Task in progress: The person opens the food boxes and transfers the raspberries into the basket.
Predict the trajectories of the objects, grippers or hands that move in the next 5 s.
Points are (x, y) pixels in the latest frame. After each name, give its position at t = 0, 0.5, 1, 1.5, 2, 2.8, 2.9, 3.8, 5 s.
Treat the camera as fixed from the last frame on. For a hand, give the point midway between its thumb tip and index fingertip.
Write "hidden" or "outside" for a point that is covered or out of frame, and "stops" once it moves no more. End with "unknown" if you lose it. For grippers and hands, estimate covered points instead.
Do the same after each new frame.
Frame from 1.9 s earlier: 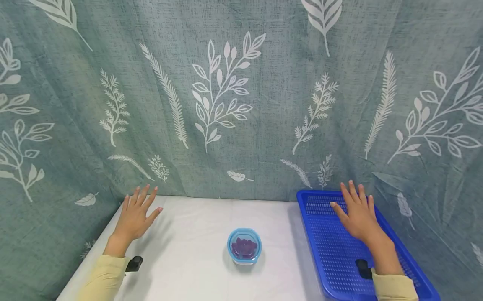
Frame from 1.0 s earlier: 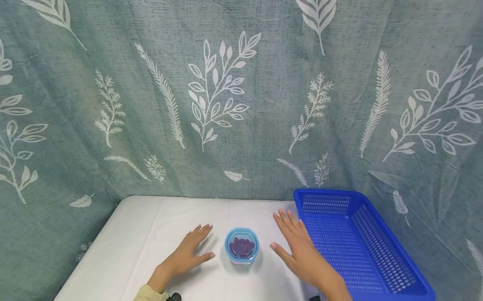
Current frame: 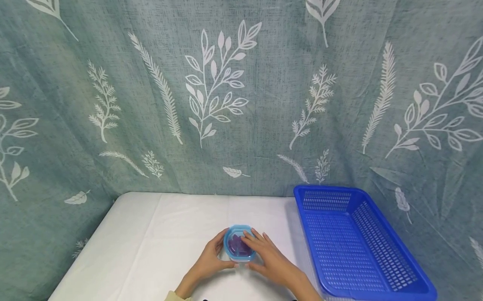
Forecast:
light blue plastic lid: (240, 242) (240, 242) (240, 242) (240, 242) (240, 240) (240, 235) (240, 235) (253, 218) (253, 209)
right hand: (249, 247) (250, 247) (252, 247) (252, 246) (251, 245) (252, 237) (252, 236) (265, 218) (265, 203)

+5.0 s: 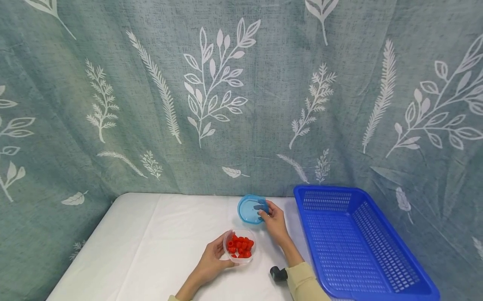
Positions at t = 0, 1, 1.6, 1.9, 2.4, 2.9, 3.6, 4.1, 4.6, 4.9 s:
right hand: (265, 204) (263, 207) (263, 206) (258, 198) (251, 195) (250, 209) (249, 230) (249, 239) (250, 242) (248, 244)

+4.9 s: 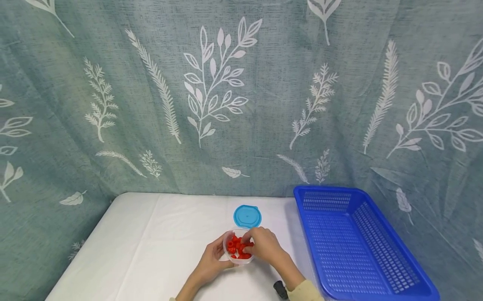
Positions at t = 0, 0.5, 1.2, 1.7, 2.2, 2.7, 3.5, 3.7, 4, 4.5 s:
red raspberry: hidden (243, 241) (241, 240) (240, 243) (246, 242) (273, 218) (310, 184) (313, 186) (314, 192) (316, 202)
right hand: (248, 244) (247, 241) (245, 239) (245, 241) (249, 240) (275, 219) (311, 185) (314, 186) (315, 192) (317, 202)

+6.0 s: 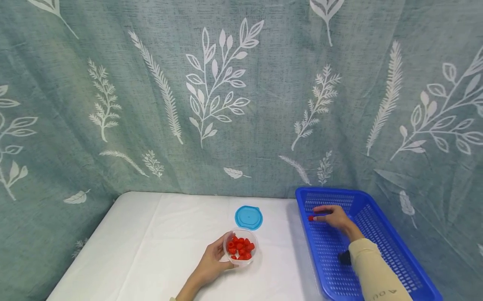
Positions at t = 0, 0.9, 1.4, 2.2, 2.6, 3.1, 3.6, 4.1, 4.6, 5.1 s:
right hand: (316, 212) (305, 169) (269, 203) (247, 238) (247, 242) stops

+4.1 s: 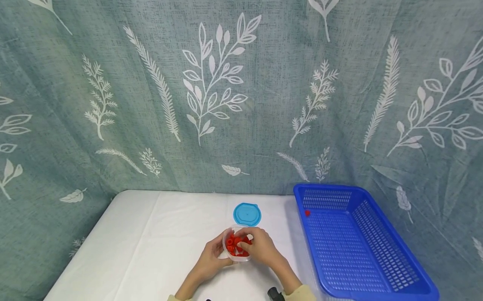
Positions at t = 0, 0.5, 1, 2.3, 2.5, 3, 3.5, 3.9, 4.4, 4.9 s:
red raspberry: (239, 240) (239, 240) (238, 241) (306, 187) (313, 183) (322, 193) (322, 204) (322, 207) (320, 212) (319, 214)
right hand: (242, 238) (243, 238) (243, 239) (306, 189) (313, 183) (322, 191) (324, 203) (323, 207) (321, 213) (321, 212)

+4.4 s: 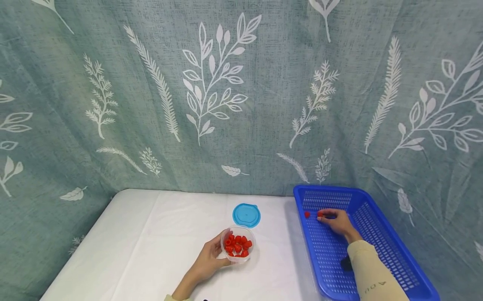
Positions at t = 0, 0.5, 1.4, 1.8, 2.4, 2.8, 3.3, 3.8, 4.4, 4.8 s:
right hand: (322, 214) (321, 214) (298, 156) (271, 180) (246, 236) (245, 237) (244, 241) stops

